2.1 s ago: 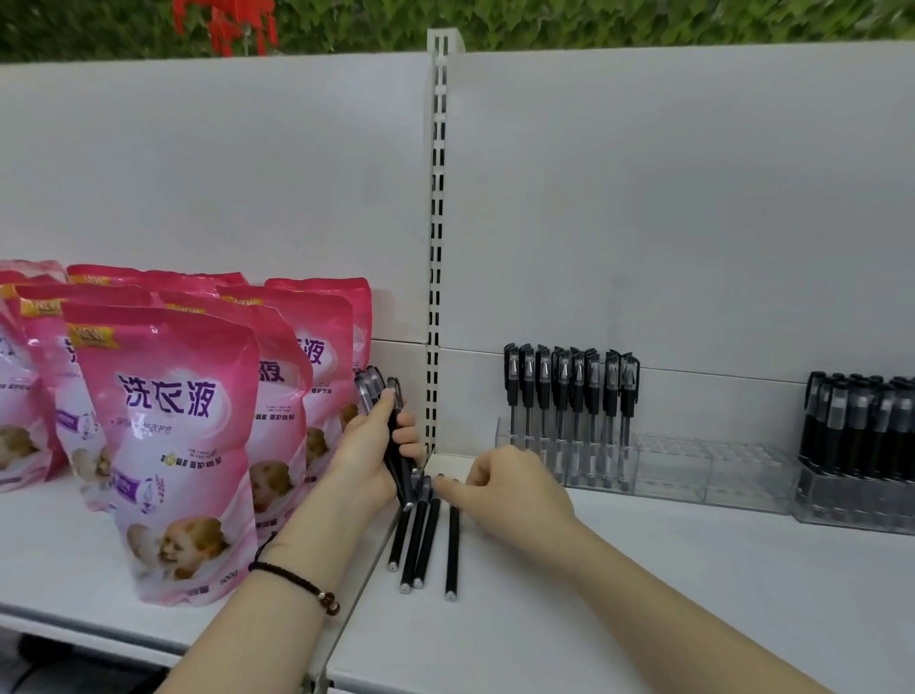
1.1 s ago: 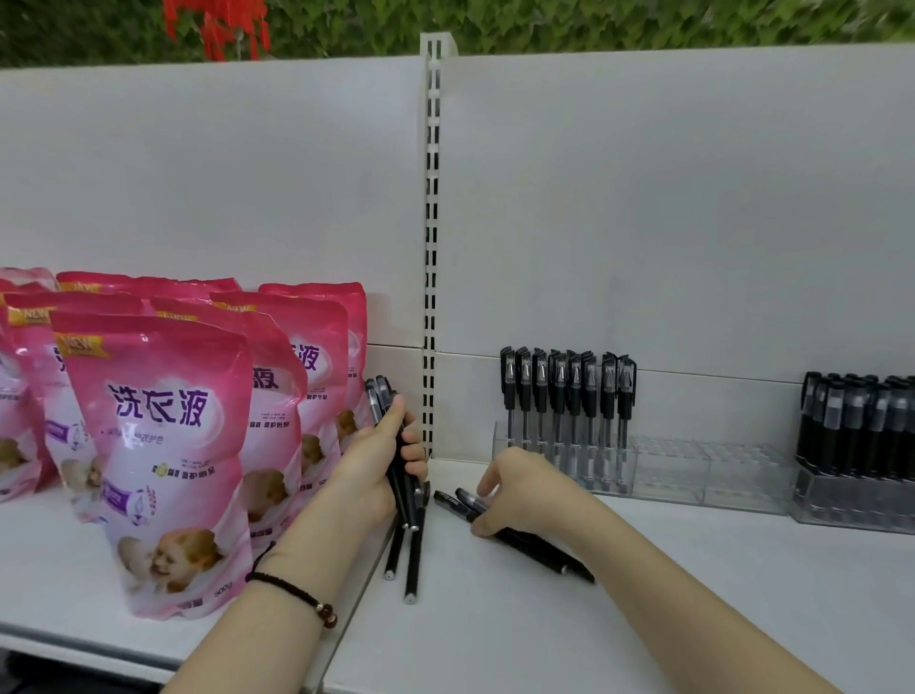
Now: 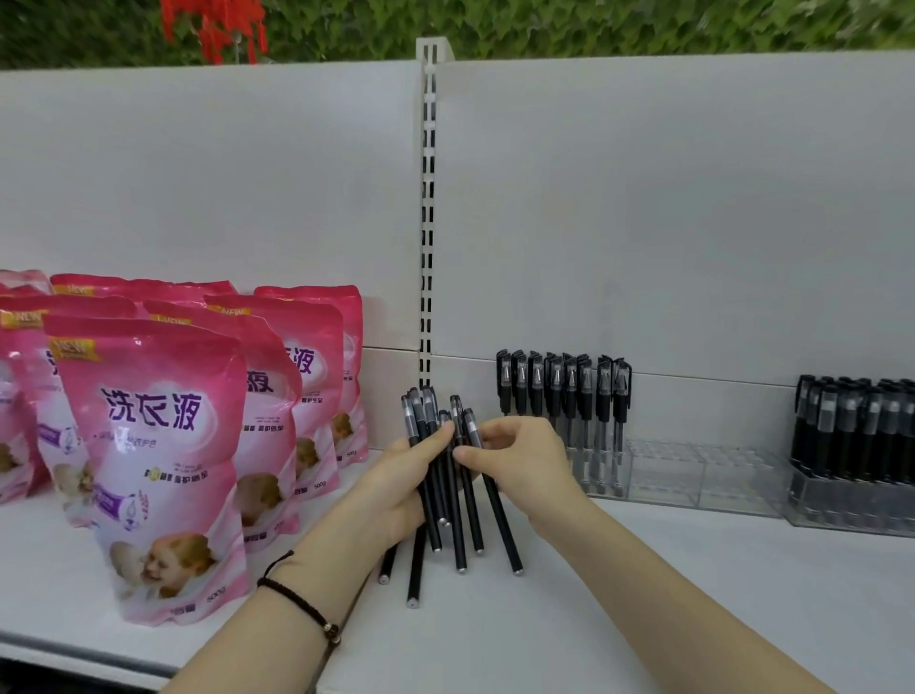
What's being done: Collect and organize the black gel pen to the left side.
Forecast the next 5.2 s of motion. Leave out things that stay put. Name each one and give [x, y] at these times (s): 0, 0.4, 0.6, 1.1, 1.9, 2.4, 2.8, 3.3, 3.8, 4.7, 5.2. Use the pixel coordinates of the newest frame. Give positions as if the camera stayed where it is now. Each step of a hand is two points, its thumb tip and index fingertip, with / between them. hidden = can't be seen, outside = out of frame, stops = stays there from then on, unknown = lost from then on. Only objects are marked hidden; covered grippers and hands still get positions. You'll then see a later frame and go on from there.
bunch of black gel pens: [433, 469] [448, 477] [420, 472] [374, 456] [392, 463] [438, 471] [446, 463] [449, 444] [450, 455] [856, 489] outside
pair of black gel pens: [405, 551] [405, 551] [405, 551] [391, 545] [519, 521] [487, 459] [465, 463] hidden hidden hidden hidden
left hand: [457, 425]/[472, 436] [464, 434]/[487, 451] [434, 407]/[446, 425] [408, 399]/[409, 419] [428, 409]/[429, 426] [470, 412]/[485, 419] [473, 405]/[484, 413] [490, 412]/[487, 399] [487, 442]/[481, 455] [895, 469]/[876, 475] outside
right hand: [453, 449]/[459, 439] [448, 430]/[476, 430] [460, 417]/[469, 437] [403, 484]/[441, 493] [474, 508]/[483, 498] [466, 420]/[468, 423] [461, 399]/[463, 400] [468, 384]/[491, 326] [516, 410]/[508, 414] outside/[908, 492] outside

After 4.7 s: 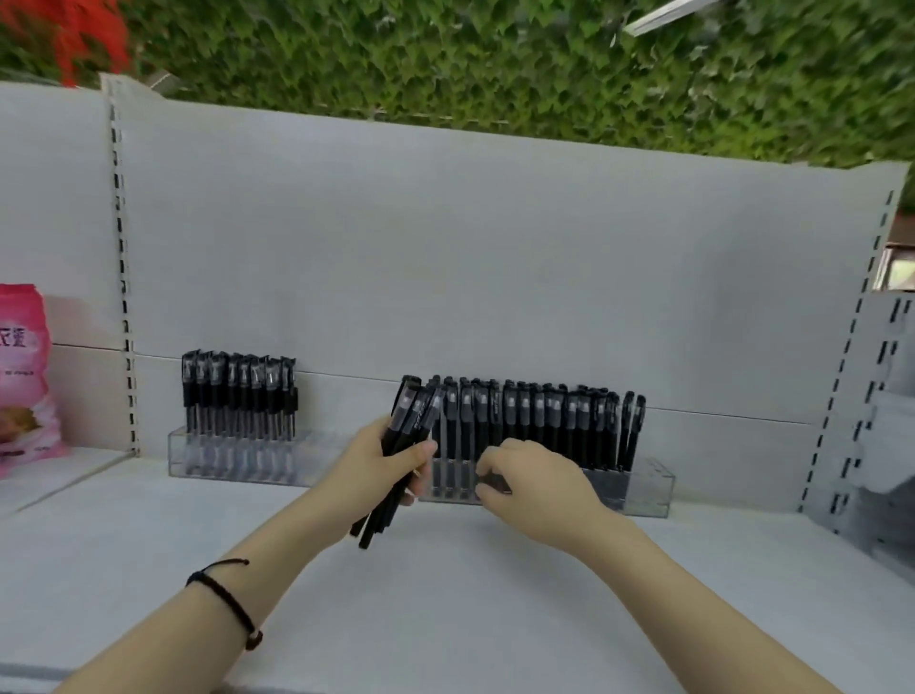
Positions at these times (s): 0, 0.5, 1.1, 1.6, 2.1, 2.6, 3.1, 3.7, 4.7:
bunch of black gel pens: [399, 458] [595, 442] [570, 442] [569, 445] [596, 463] [595, 464] [593, 462] [570, 456] [559, 450]
black gel pen: hidden [633, 422] [722, 379] [649, 423] [648, 431] [635, 436] hidden hidden hidden
left hand: [428, 442]/[420, 447] [627, 421]/[619, 427] [599, 411]/[594, 420] [600, 415]/[587, 423] [626, 438]/[615, 441] [623, 433]/[620, 437] [628, 434]/[626, 437] [601, 426]/[595, 431] [591, 420]/[569, 422]
right hand: [472, 471]/[474, 465] [627, 412]/[620, 424] [715, 358]/[715, 367] [637, 402]/[636, 403] [637, 406]/[638, 404] [666, 381]/[656, 393] [647, 393]/[648, 392] [661, 394]/[663, 392] [632, 376]/[617, 382]

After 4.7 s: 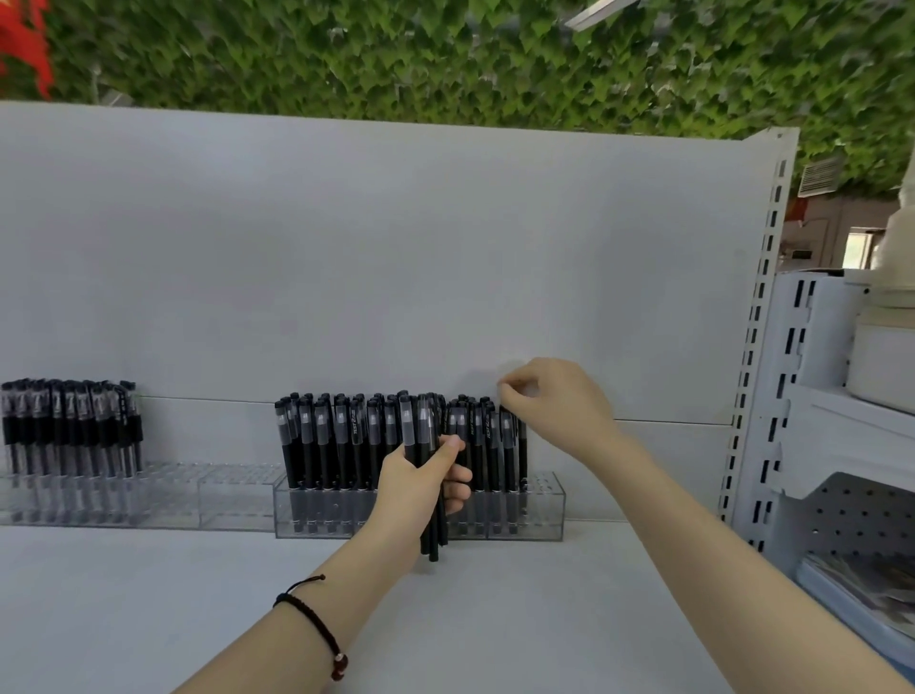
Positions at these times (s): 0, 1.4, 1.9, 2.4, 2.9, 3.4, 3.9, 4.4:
bunch of black gel pens: [426, 472] [451, 490] [466, 494] [463, 494] [450, 488] [459, 486] [469, 495] [458, 498]
black gel pen: hidden [554, 417] [530, 458] [532, 460] [532, 460] hidden hidden hidden
black gel pen: hidden hidden hidden [499, 501] [571, 415] [532, 466] stops
black gel pen: hidden hidden hidden hidden hidden hidden [494, 482] [585, 406]
left hand: [458, 436]/[447, 438] [482, 450]/[474, 454] [500, 466]/[506, 471] [500, 467]/[513, 461] [476, 452]/[493, 461] [483, 455]/[484, 462] [498, 463]/[510, 464] [482, 455]/[500, 457]
right hand: [505, 383]/[493, 390] [565, 374]/[565, 372] [530, 416]/[533, 416] [489, 441]/[494, 455] [589, 366]/[580, 371] [528, 422]/[533, 434] [506, 428]/[509, 432] [606, 370]/[607, 374]

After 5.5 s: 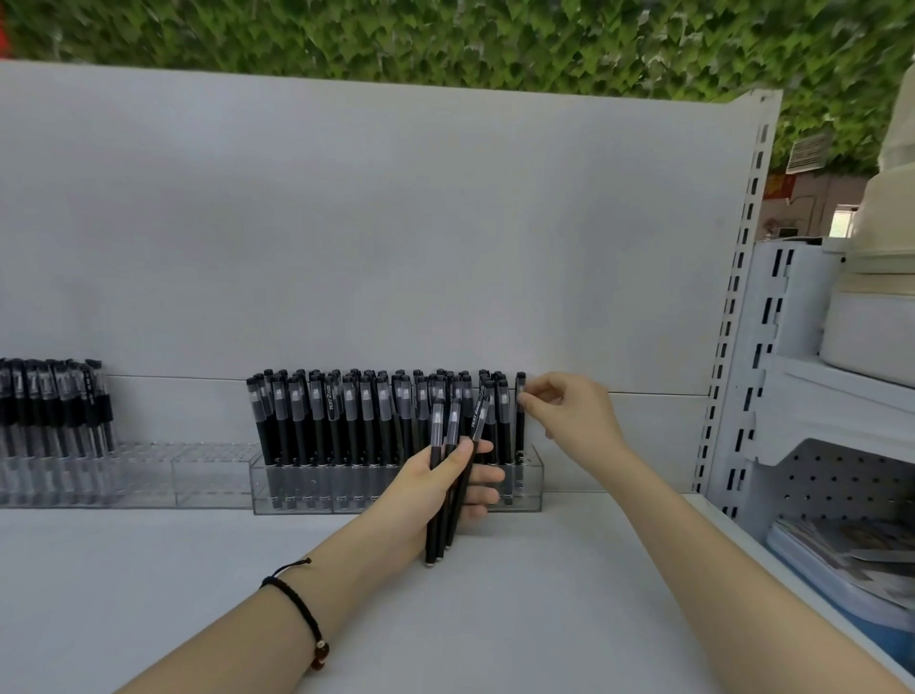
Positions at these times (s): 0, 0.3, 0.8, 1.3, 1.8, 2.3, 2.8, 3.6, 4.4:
bunch of black gel pens: [449, 481] [448, 476] [434, 474] [424, 469] [423, 465] [435, 465] hidden hidden hidden
black gel pen: hidden hidden [496, 404] [545, 397] [521, 431] [520, 435] [520, 435] hidden hidden
black gel pen: hidden hidden hidden hidden hidden [460, 444] [548, 393] [527, 427] [524, 431]
left hand: [472, 437]/[492, 447] [470, 432]/[491, 441] [465, 427]/[484, 434] [448, 423]/[464, 439] [450, 422]/[461, 439] [469, 423]/[478, 432] [420, 405]/[432, 433] [412, 401]/[427, 427] [414, 418]/[434, 436]
right hand: [519, 391]/[519, 392] [524, 361]/[526, 380] [517, 358]/[517, 365] [559, 348]/[556, 348] [516, 394]/[527, 379] [475, 397]/[475, 397] [568, 343]/[566, 341] [524, 385]/[528, 390] [498, 387]/[495, 369]

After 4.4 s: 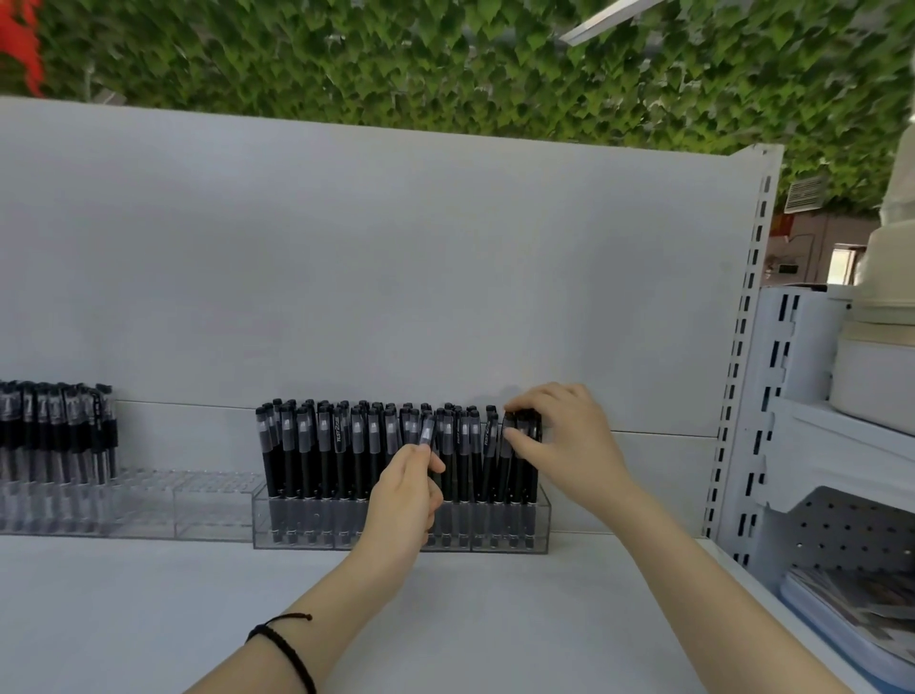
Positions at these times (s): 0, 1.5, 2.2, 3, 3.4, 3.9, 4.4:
right hand: [506, 423]/[503, 404] [483, 420]/[464, 409] [509, 430]/[501, 413] [537, 424]/[528, 411] [522, 420]/[513, 415] [541, 396]/[526, 395] [529, 411]/[509, 407]

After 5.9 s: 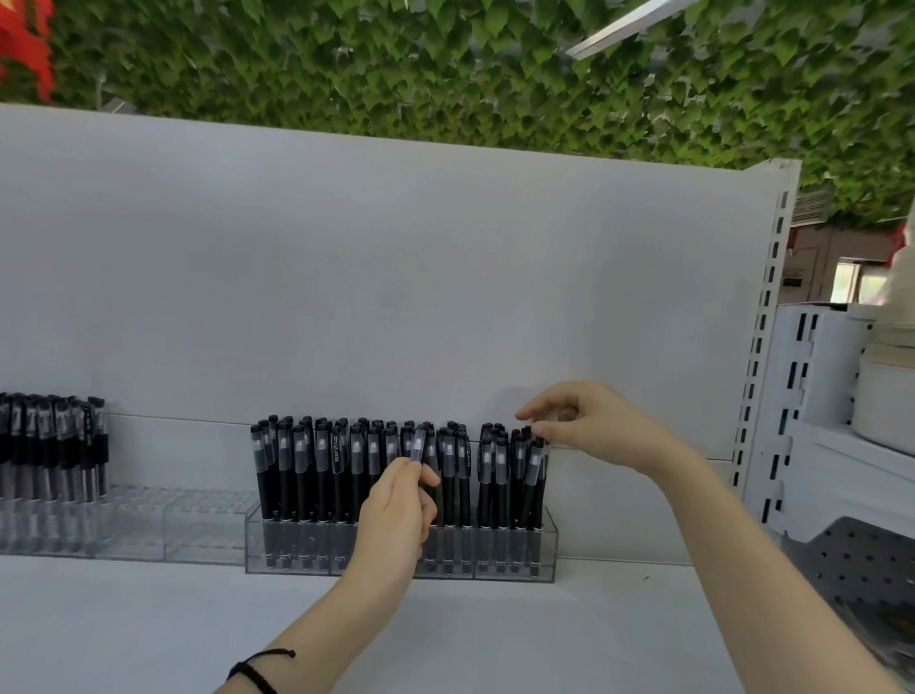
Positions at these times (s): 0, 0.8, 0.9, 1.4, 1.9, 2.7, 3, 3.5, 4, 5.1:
black gel pen: [412, 484] [407, 480] [406, 479] [380, 463] [383, 463] [395, 431] [429, 384] [453, 393] [443, 428] [427, 472]
left hand: [414, 473]/[437, 484] [409, 466]/[432, 482] [407, 467]/[431, 480] [381, 450]/[406, 462] [382, 448]/[406, 462] [398, 416]/[426, 425] [435, 389]/[455, 412] [386, 424]/[389, 434] [389, 439]/[374, 468] [425, 449]/[434, 442]
right hand: [534, 423]/[518, 419] [504, 408]/[503, 416] [488, 434]/[490, 437] [487, 437]/[455, 407] [475, 429]/[466, 431] [447, 392]/[452, 422] [441, 334]/[437, 344] [456, 342]/[449, 345] [442, 384]/[446, 376] [431, 416]/[435, 431]

